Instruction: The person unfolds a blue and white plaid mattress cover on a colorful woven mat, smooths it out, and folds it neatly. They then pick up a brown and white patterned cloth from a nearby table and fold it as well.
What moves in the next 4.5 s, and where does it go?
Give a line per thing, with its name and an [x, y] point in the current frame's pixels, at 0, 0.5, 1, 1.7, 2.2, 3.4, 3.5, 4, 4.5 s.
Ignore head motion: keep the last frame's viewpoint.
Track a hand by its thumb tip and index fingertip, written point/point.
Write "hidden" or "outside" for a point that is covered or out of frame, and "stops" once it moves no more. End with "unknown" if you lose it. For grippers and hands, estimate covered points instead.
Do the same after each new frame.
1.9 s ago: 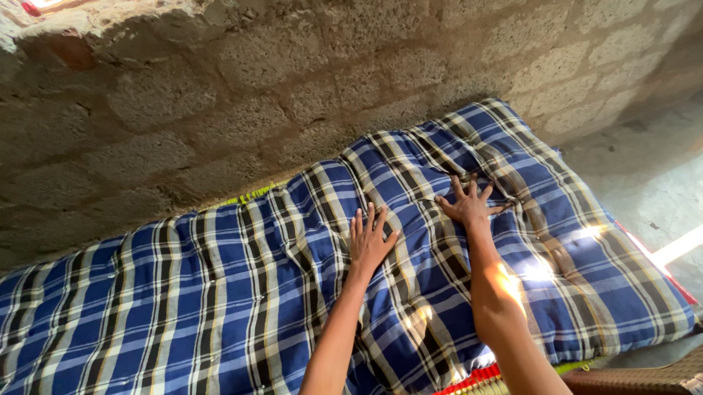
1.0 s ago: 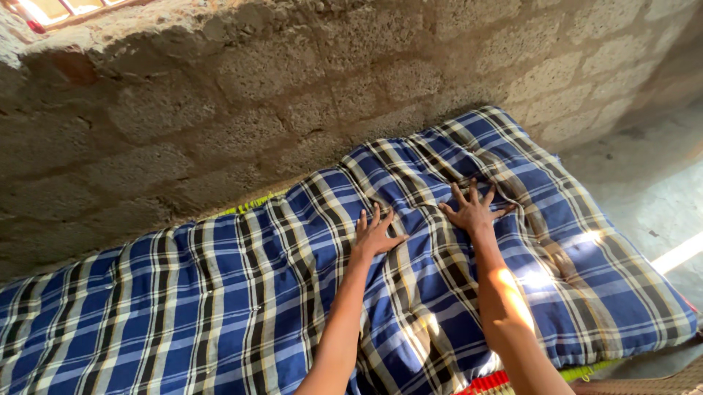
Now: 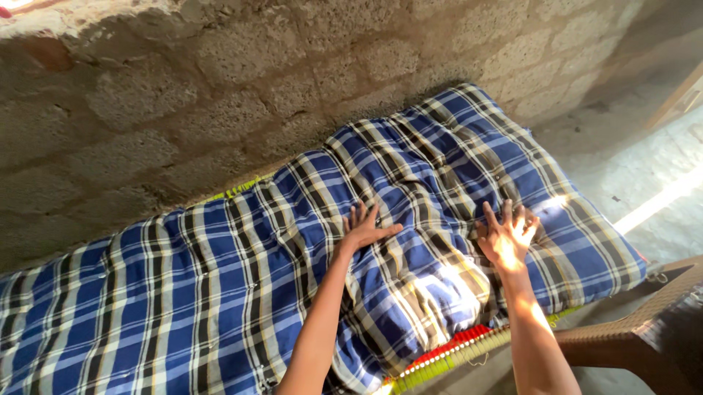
left hand: [400, 230]/[377, 201] [437, 286]/[416, 226] [450, 286]/[420, 223] [418, 251]/[412, 232] [374, 289]/[350, 253] [322, 250]/[310, 228] [319, 251]/[304, 230] [272, 234]/[284, 207] [266, 230]/[258, 212]
right hand: [478, 227]/[489, 205] [480, 236]/[526, 223] [491, 232]/[529, 218] [508, 228]/[540, 206] [371, 266]/[377, 233] [409, 204]/[418, 186] [411, 203]/[421, 184] [385, 208]/[389, 188] [374, 212]/[383, 192]

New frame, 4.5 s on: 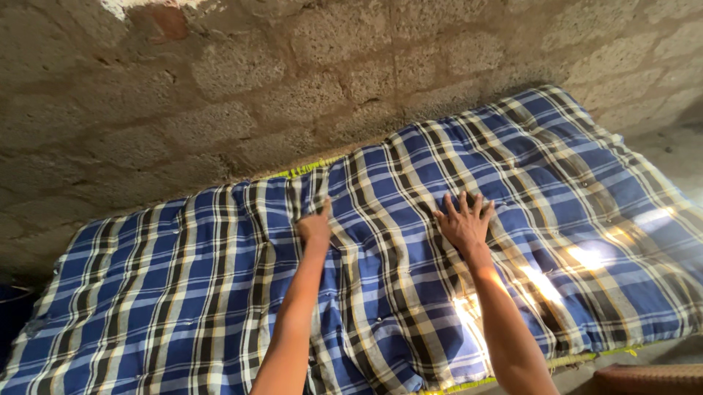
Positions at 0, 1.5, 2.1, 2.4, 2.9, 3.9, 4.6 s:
blue and white plaid mattress: [351, 261] [335, 271] [332, 270] [333, 273] [326, 272] [326, 273] [313, 276]
left hand: [324, 216]/[319, 198] [306, 263]/[298, 242] [317, 300]/[297, 250] [315, 301]/[296, 250] [283, 244]/[279, 219] [280, 250]/[262, 223] [227, 306]/[193, 281]
right hand: [436, 213]/[447, 193] [306, 302]/[309, 266] [356, 349]/[316, 301] [348, 349]/[310, 298] [301, 272]/[305, 238] [293, 281]/[298, 251] [256, 368]/[226, 339]

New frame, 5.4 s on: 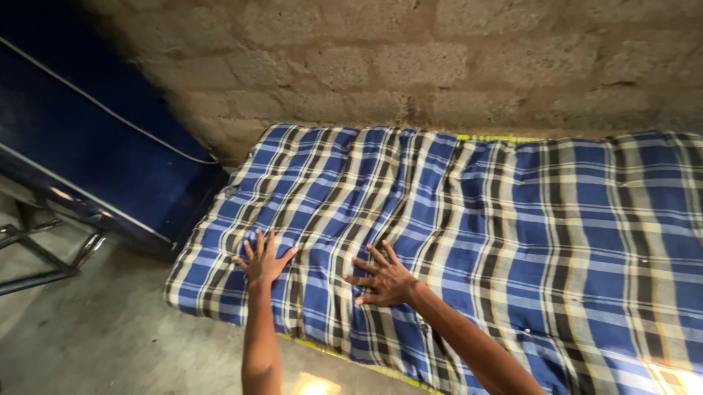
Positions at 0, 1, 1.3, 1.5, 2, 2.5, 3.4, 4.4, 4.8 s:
blue and white plaid mattress: [456, 247] [462, 256] [450, 250] [443, 247] [435, 240] [437, 235] [428, 224] [438, 212] [433, 213]
left hand: [296, 250]/[270, 229] [390, 213]/[382, 191] [380, 207]/[366, 190] [374, 204]/[361, 185] [376, 204]/[364, 185] [368, 196]/[348, 184] [336, 179]/[314, 162] [339, 174]/[325, 159] [339, 173]/[325, 158]
right hand: [356, 305]/[346, 277] [463, 203]/[479, 181] [474, 195]/[491, 176] [479, 188]/[497, 173] [472, 190]/[490, 169] [472, 192]/[488, 174] [469, 192]/[484, 173] [558, 176]/[584, 159] [519, 194]/[545, 173]

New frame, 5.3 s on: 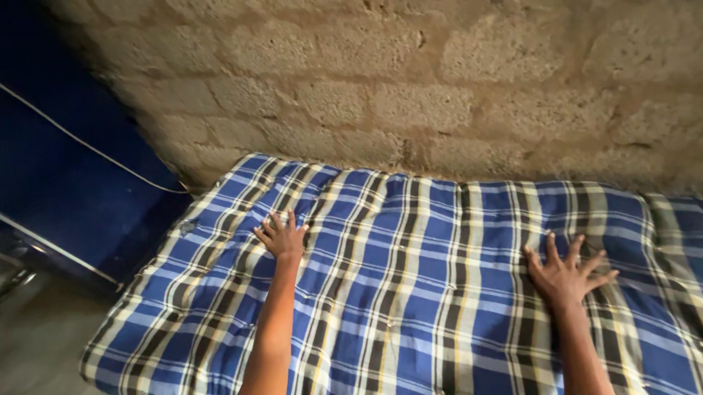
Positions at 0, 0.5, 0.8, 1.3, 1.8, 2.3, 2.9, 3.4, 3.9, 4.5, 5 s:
blue and white plaid mattress: [428, 285] [424, 287] [420, 288] [434, 297] [473, 304] [504, 305] [514, 307] [515, 307] [553, 315] [578, 320] [598, 323]
left hand: [305, 227]/[290, 211] [439, 284]/[434, 249] [446, 278]/[439, 242] [534, 302]/[526, 265] [620, 321]/[608, 284] outside outside outside outside outside outside
right hand: [526, 250]/[550, 234] [447, 271]/[459, 250] [446, 265]/[453, 243] [586, 278]/[611, 263] [671, 287]/[694, 281] outside outside outside outside outside outside

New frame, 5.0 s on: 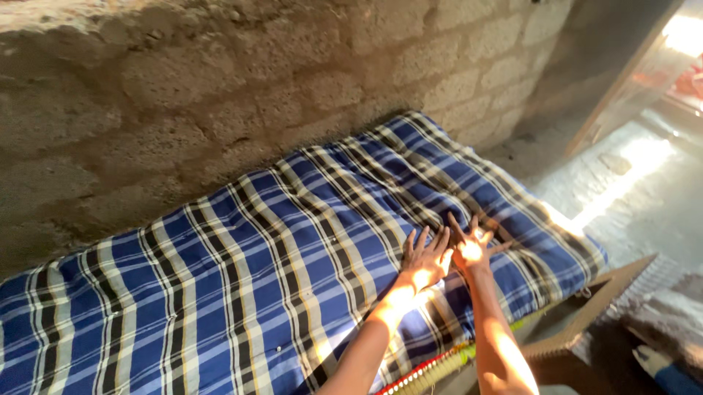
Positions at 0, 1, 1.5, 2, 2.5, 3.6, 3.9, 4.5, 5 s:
blue and white plaid mattress: [280, 272] [280, 273] [287, 274] [296, 273] [289, 254] [324, 249] [407, 240] stops
left hand: [449, 253]/[445, 230] [494, 292]/[484, 251] [498, 295]/[476, 251] [491, 289]/[476, 252] [482, 284]/[478, 253] [497, 287]/[485, 250] [511, 276]/[496, 244] [623, 288]/[599, 255] [688, 323]/[660, 282]
right hand: [447, 246]/[450, 218] [477, 241]/[512, 228] [478, 246]/[509, 233] [478, 246]/[508, 234] [470, 243]/[502, 229] [492, 259]/[518, 241] [524, 279]/[549, 256] [656, 301]/[700, 289] outside

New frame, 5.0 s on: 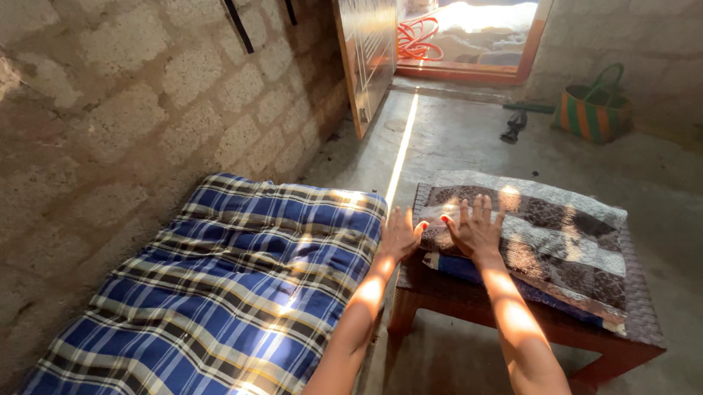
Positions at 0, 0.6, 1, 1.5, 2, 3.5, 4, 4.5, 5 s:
brown and white patterned cloth: [525, 236] [525, 236] [525, 236] [525, 236] [522, 230] [520, 216] [516, 226] [520, 231] [526, 227]
left hand: [425, 224]/[406, 206] [451, 218]/[431, 203] [448, 218]/[428, 202] [467, 227]/[449, 196] [462, 229]/[425, 204] [457, 222]/[469, 191] [484, 186]/[484, 192] [496, 212]/[494, 209] [499, 209]/[494, 201]
right hand: [447, 219]/[465, 199] [477, 213]/[501, 194] [478, 213]/[502, 193] [477, 212]/[497, 191] [557, 225]/[596, 217] [567, 219]/[565, 208] [527, 244]/[518, 231] [603, 244]/[617, 269] [603, 219]/[597, 221]

